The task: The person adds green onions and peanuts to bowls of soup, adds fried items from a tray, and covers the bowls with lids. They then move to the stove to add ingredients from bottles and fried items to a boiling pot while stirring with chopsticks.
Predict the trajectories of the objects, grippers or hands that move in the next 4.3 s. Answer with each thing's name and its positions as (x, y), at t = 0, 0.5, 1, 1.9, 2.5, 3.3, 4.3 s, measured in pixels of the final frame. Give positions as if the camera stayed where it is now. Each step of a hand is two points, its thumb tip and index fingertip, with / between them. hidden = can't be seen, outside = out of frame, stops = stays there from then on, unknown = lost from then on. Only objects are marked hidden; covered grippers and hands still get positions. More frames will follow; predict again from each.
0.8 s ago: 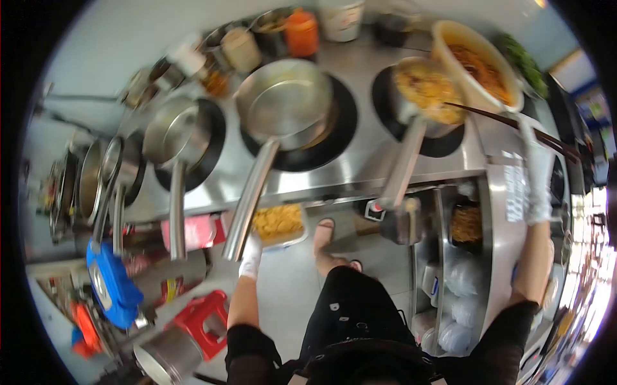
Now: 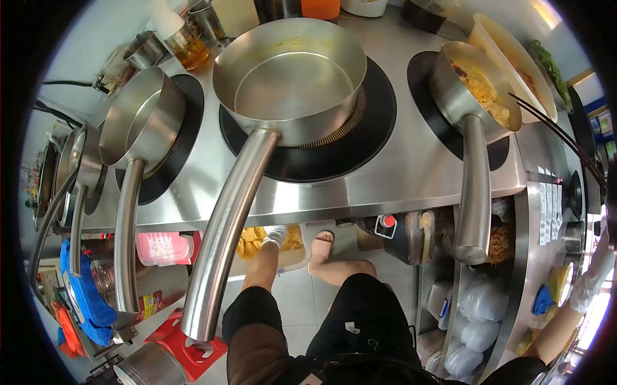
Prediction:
long dark wooden chopsticks: hidden hidden (600, 167) (591, 174) (589, 172) (594, 163) (321, 35)
handful of fried tofu skin pieces: hidden hidden (349, 323) (502, 101) (502, 101) hidden hidden
left hand: (289, 216)/(279, 210) (242, 236)/(237, 231) (366, 327)/(355, 302) outside unknown

